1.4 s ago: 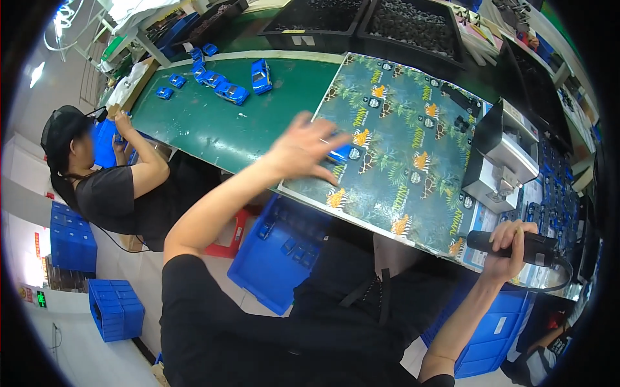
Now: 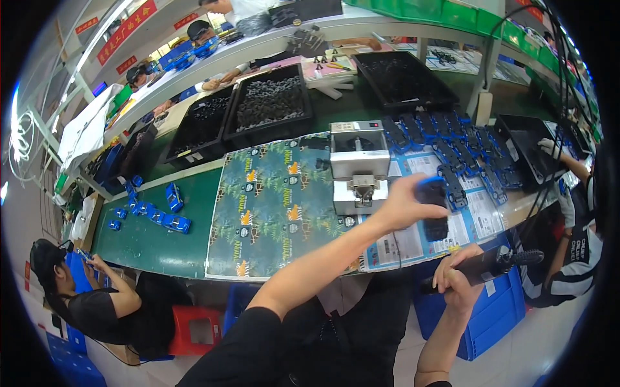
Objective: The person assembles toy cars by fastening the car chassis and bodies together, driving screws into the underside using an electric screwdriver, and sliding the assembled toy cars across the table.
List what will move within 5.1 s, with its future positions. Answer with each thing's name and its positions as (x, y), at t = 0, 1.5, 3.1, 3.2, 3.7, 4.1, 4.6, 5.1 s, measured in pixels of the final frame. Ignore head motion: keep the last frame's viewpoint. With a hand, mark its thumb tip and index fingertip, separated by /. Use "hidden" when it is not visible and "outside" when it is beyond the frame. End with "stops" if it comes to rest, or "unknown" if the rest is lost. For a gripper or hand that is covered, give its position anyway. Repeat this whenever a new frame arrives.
black electric screwdriver: (481, 268) (354, 205) (408, 183) (393, 173) (365, 215) (344, 233) (336, 236) (338, 241)
blue toy car: (433, 207) (317, 238) (315, 244) (314, 244) (303, 233) stops
left hand: (443, 213)/(436, 192) (323, 222)/(324, 215) (327, 251)/(315, 221) (326, 249)/(315, 222) (310, 231)/(308, 216) stops
right hand: (449, 274)/(458, 262) (342, 187)/(340, 185) (386, 160)/(395, 158) (362, 156)/(372, 159) (348, 207)/(352, 194) (315, 229)/(325, 224) (310, 235)/(324, 230) (302, 246)/(321, 239)

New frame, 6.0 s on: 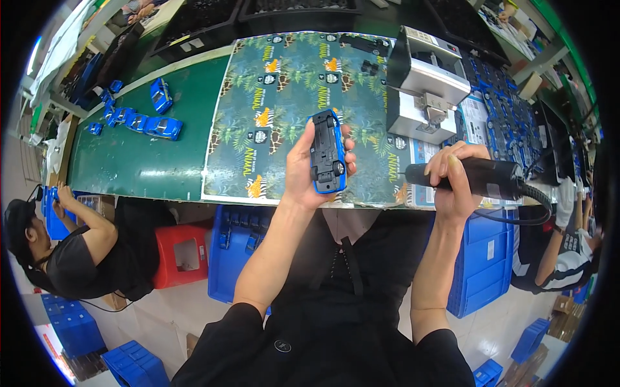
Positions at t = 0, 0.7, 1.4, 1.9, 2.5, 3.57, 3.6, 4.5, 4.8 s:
black electric screwdriver: (470, 178) (464, 163) stops
blue toy car: (327, 152) (292, 157) (300, 164) (308, 176) (327, 193) (308, 201) (307, 201) (299, 199) (292, 194)
left hand: (306, 123)/(345, 128) (274, 137)/(306, 130) (275, 146)/(305, 140) (302, 152)/(315, 151) (333, 170)/(332, 172) (279, 157)/(318, 167) (279, 157)/(318, 168) (276, 175)/(300, 162) (263, 164)/(297, 156)
right hand: (450, 161)/(457, 154) (446, 144)/(452, 143) stops

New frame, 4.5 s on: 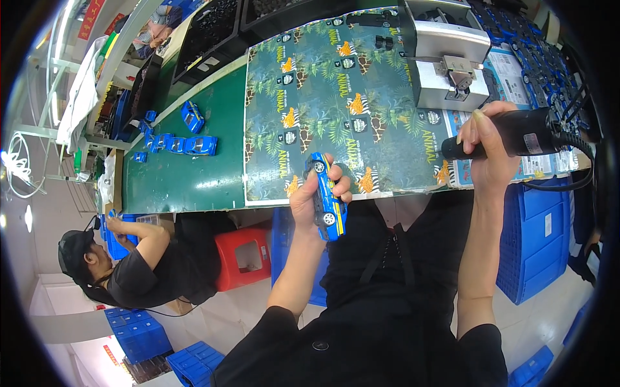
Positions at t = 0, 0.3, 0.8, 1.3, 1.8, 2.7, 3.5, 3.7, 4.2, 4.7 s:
black electric screwdriver: (504, 135) (502, 134) (502, 138) (504, 134) (503, 135) (529, 139) (544, 195) (578, 230) (570, 230) (590, 197)
blue toy car: (325, 196) (318, 192) (245, 183) (181, 170) (196, 174) (296, 239) hidden hidden hidden hidden
blue toy car: hidden hidden hidden hidden hidden hidden (538, 101) (538, 101) (539, 102) (380, 141)
left hand: (307, 174)/(329, 156) (292, 165)/(324, 151) (280, 200)/(267, 168) (236, 186)/(221, 174) (216, 182)/(185, 165) (303, 244)/(293, 243) (376, 248)/(389, 225) (538, 129)/(536, 102) (550, 95)/(534, 73) (358, 106)/(384, 110)
right hand: (476, 118)/(484, 111) (475, 117)/(485, 108) (489, 117)/(491, 109) (492, 114)/(493, 105) (489, 115)/(489, 107) (552, 109)/(552, 111) (530, 195)/(532, 174) (550, 234)/(563, 217) (546, 245)/(558, 225) (588, 176)/(589, 167)

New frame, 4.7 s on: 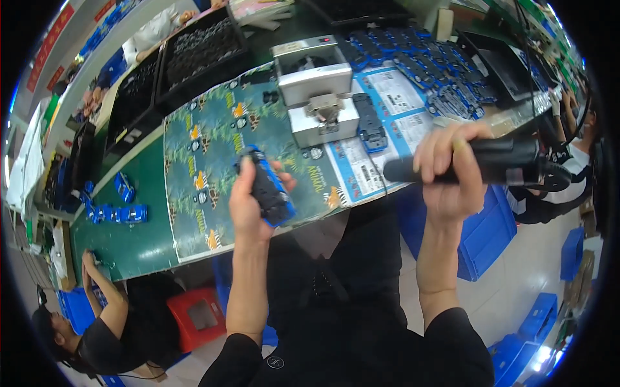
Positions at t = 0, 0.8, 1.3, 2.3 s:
black electric screwdriver: (470, 163) (334, 71) (325, 133) (341, 144)
blue toy car: (266, 187) (291, 193) (294, 192) (295, 196)
left hand: (243, 162)/(266, 159) (290, 174)/(292, 166) (296, 174)/(294, 163) (302, 182)/(290, 163)
right hand: (457, 146)/(460, 137) (295, 71)/(309, 81) (298, 117)/(302, 105) (288, 138)/(312, 129)

